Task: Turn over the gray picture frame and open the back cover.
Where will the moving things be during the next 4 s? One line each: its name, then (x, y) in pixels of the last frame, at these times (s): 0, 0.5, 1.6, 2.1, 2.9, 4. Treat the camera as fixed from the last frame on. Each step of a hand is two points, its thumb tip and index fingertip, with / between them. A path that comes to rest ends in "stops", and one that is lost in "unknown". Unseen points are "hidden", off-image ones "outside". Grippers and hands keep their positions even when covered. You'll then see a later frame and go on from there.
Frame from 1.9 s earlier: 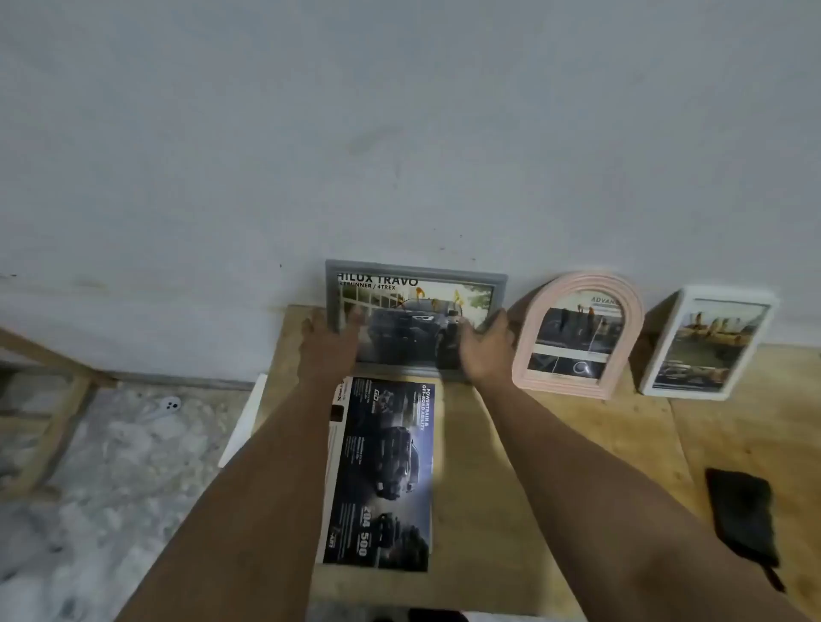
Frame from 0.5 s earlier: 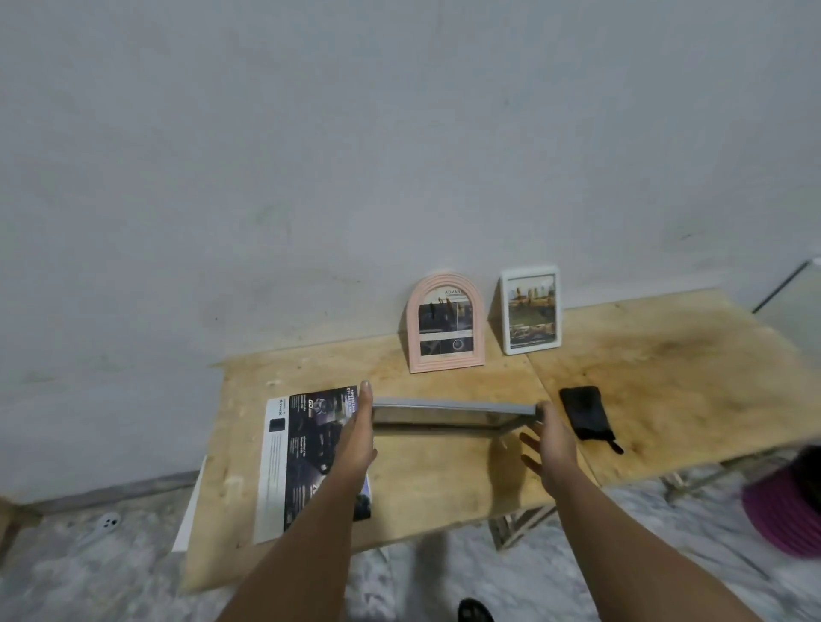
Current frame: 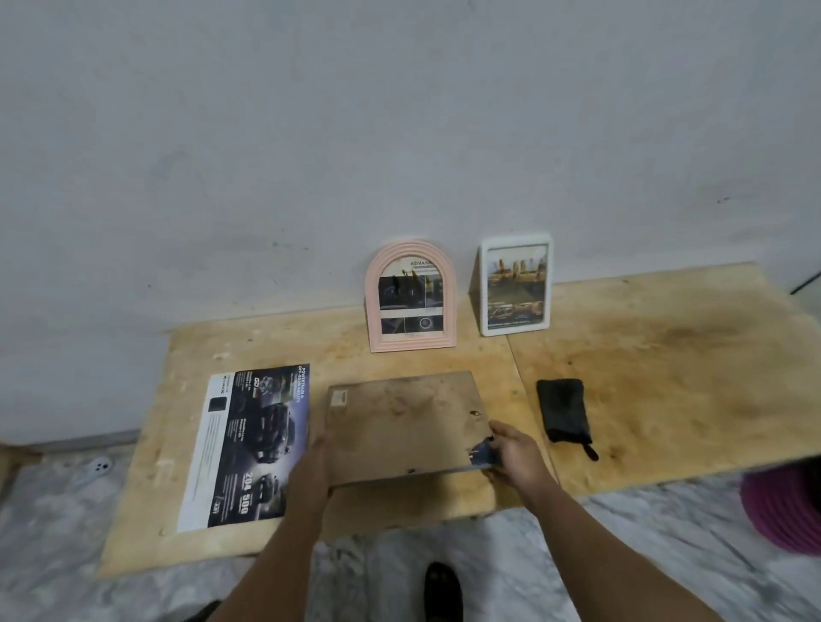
left hand: (324, 436)/(335, 453) (344, 467)/(331, 464) (344, 468)/(333, 476) (342, 474)/(328, 484) (344, 475)/(331, 481) (350, 473)/(332, 483)
right hand: (497, 448)/(488, 430) (477, 462)/(476, 424) (490, 440)/(480, 411) (478, 451)/(478, 422) (487, 448)/(480, 420) (486, 443)/(483, 429)

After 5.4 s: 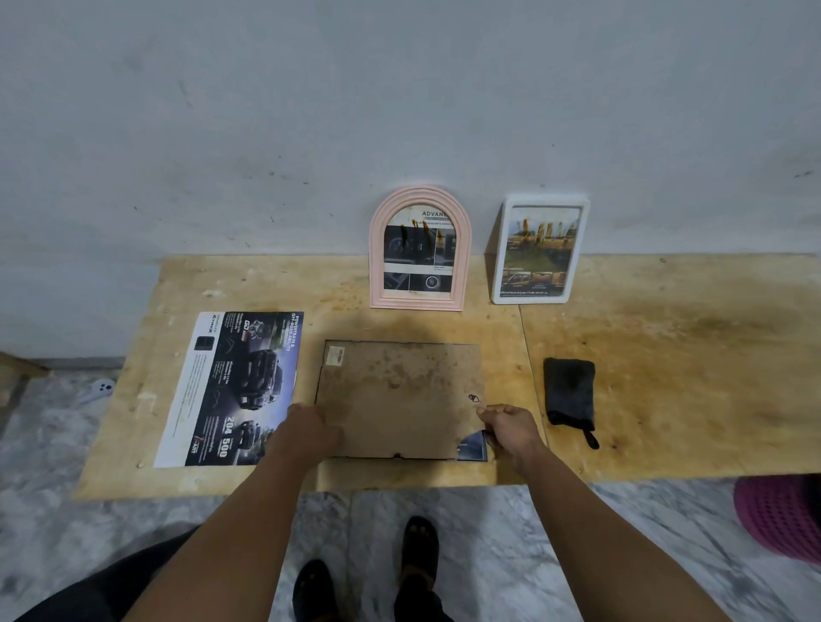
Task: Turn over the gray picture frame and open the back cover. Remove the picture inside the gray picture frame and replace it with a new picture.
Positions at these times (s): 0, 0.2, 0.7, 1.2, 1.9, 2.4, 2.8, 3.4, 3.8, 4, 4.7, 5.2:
brown backing board: (400, 399) (423, 407) (418, 409) (554, 384) (579, 357) stops
Hilux brochure page with car seat photo: hidden (398, 401) (398, 401) (398, 401) (398, 401) (398, 401) (404, 399) (408, 400) (420, 391) (409, 374) (199, 358) (135, 406)
left hand: (336, 431)/(315, 441) (338, 427)/(317, 434) (338, 427)/(314, 436) (338, 428)/(312, 434) (337, 431)/(315, 423) (328, 430)/(315, 417) (336, 432)/(324, 418) (341, 427)/(326, 423) (349, 414)/(319, 399) (330, 380)/(331, 391) (138, 395)/(153, 396) (88, 478)/(49, 493)
right hand: (478, 413)/(479, 419) (498, 415)/(491, 417) (504, 422)/(499, 419) (657, 393)/(655, 390) (673, 372)/(694, 368) (493, 389)/(485, 372) (439, 404)/(476, 354) (441, 407)/(481, 352) (467, 379)/(465, 339) (443, 358)/(435, 319) (287, 321)/(294, 313) (207, 351)/(208, 340)

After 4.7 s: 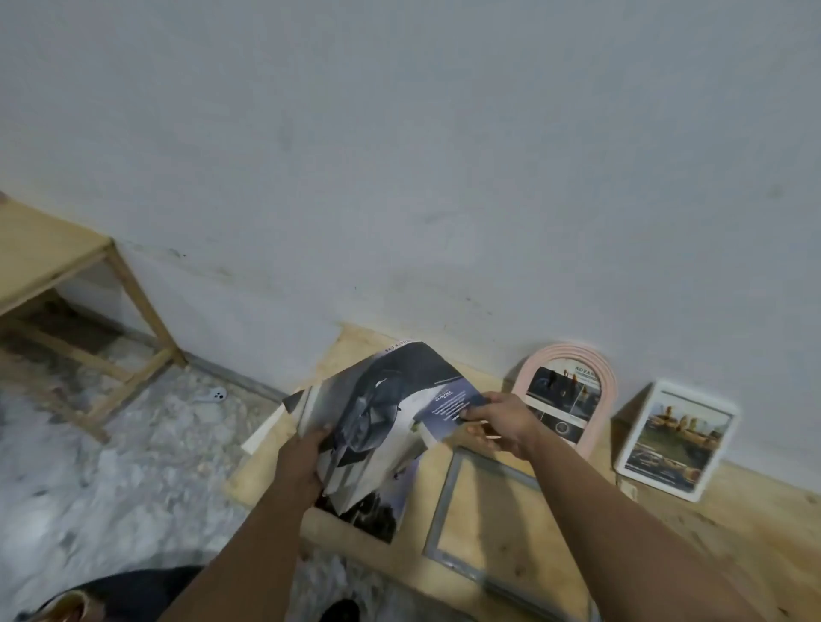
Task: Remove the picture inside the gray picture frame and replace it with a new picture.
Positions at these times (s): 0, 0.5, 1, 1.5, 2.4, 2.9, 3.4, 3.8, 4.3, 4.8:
Hilux brochure page with car seat photo: (378, 421) (296, 435) stops
dark car advertisement page with white strip: (375, 510) (375, 510) (401, 490) (401, 490) (482, 468) (508, 530) (510, 543) (509, 539) stops
left hand: (331, 433)/(335, 437) (253, 482)/(213, 479) (301, 473)/(288, 443) (303, 477)/(289, 446) (389, 431)/(386, 445) (449, 507)/(454, 499) (471, 523)/(474, 515) (469, 559)/(461, 524) (467, 560)/(458, 517) (466, 552)/(454, 508)
right hand: (464, 422)/(467, 416) (363, 412)/(370, 404) (367, 444)/(396, 406) (378, 447)/(421, 398) (497, 440)/(499, 457) (582, 542)/(589, 561) (582, 574)/(600, 556) (571, 604)/(574, 561) (580, 597)/(576, 553) (693, 583)/(687, 571)

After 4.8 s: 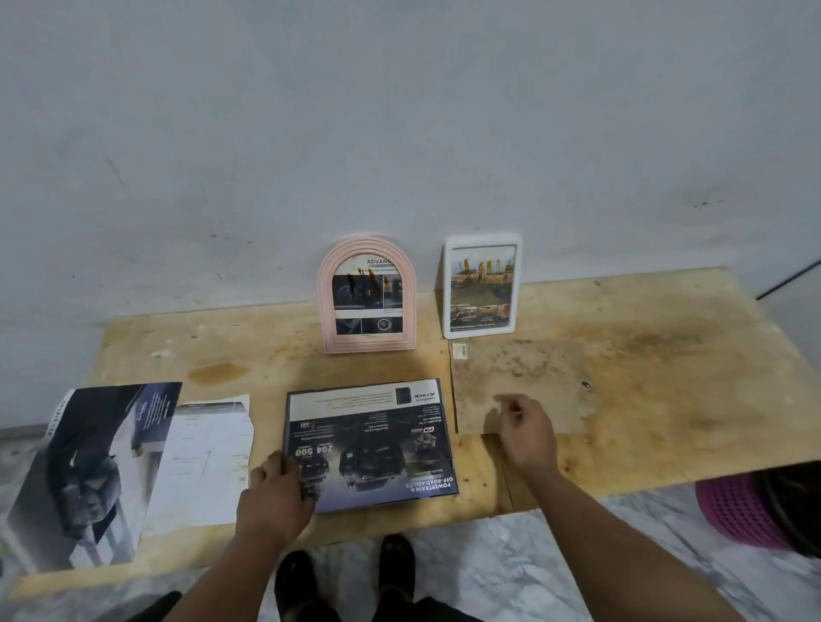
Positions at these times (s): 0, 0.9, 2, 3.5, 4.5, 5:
brown backing board: (523, 383) (522, 399) (388, 434) (369, 442) stops
dark car advertisement page with white strip: (369, 445) (369, 446) (294, 441) hidden hidden hidden
left hand: (312, 494)/(293, 459) (317, 490)/(300, 459) (306, 504)/(289, 476) (297, 508)/(285, 466) (327, 485)/(336, 419) (341, 469)/(329, 398)
right hand: (505, 408)/(501, 400) (587, 439)/(597, 427) (437, 473)/(464, 432) (430, 452)/(451, 437) (381, 446)/(388, 397) (378, 447)/(390, 394)

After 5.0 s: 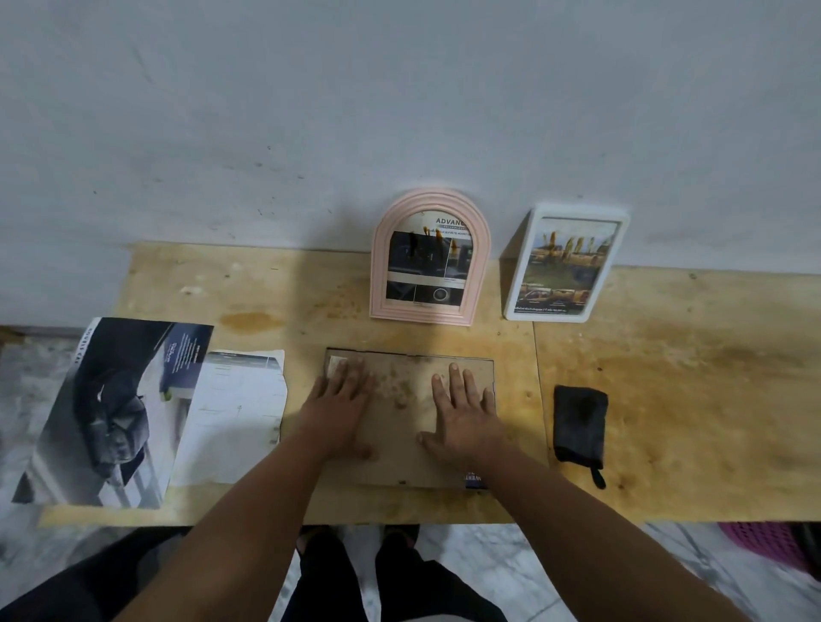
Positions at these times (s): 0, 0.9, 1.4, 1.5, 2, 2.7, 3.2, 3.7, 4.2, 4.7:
gray picture frame: (407, 418) (407, 418) (407, 418) (407, 418) (406, 416) (418, 396) (413, 414) (415, 414) (416, 414) (422, 420)
brown backing board: (407, 418) (405, 419) (405, 419) (405, 419) (406, 418) (417, 398) (413, 416) (414, 416) (416, 417) (423, 423)
left hand: (377, 450)/(370, 369) (376, 451)/(369, 367) (333, 472)/(309, 416) (331, 473)/(305, 413) (329, 471)/(312, 406) (348, 445)/(324, 399) (343, 467)/(323, 438) (344, 468)/(319, 435) (340, 457)/(327, 398) (293, 438)/(328, 423)
right hand: (420, 433)/(438, 375) (422, 441)/(436, 372) (446, 474)/(460, 413) (445, 474)/(460, 413) (444, 483)/(460, 412) (456, 440)/(504, 395) (456, 484)/(499, 410) (454, 469)/(495, 411) (458, 464)/(498, 412) (535, 435)/(511, 428)

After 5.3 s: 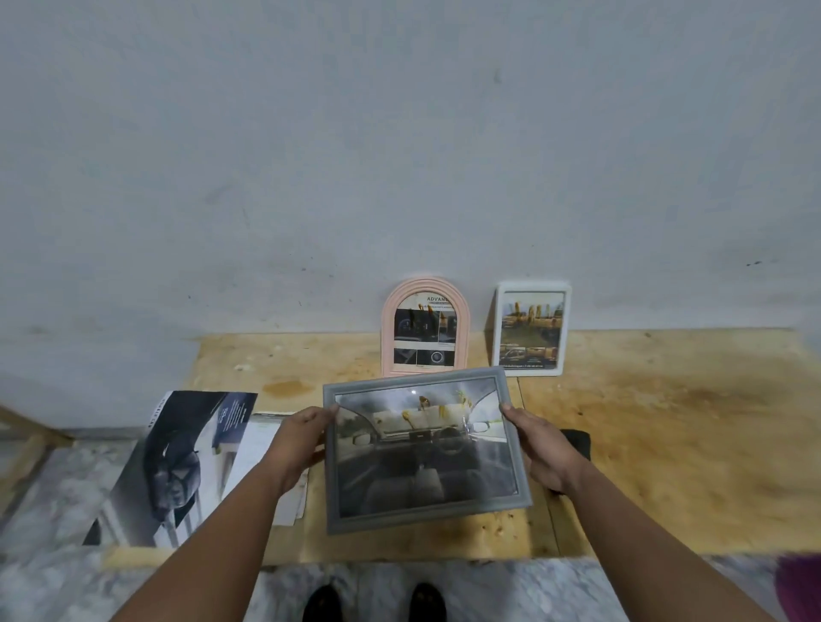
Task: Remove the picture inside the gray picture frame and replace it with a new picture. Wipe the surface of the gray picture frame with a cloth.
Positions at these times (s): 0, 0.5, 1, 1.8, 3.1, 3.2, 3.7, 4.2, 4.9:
gray picture frame: (425, 448) (425, 441) (407, 471) (405, 468) (405, 468) (405, 468) (405, 468) (403, 463) (405, 462)
dark car advertisement page with white strip: (425, 448) (424, 441) (406, 471) stops
black cloth: (579, 444) (579, 444) (566, 457) (547, 456) (403, 600) (404, 602) (397, 548) (403, 473) (336, 430)
left hand: (336, 405)/(343, 422) (336, 448)/(352, 454) (340, 483)/(324, 480) (342, 520)/(326, 498) (319, 606)/(314, 572) (324, 605)/(318, 568) (353, 562)/(332, 485) (357, 529)/(329, 458) (356, 520)/(327, 458)
right hand: (500, 409)/(488, 421) (504, 417)/(493, 434) (563, 461)/(595, 467) (546, 465)/(546, 467) outside/(412, 616) (401, 617)/(404, 610) (394, 557)/(393, 548) (402, 481)/(391, 480) (336, 439)/(346, 425)

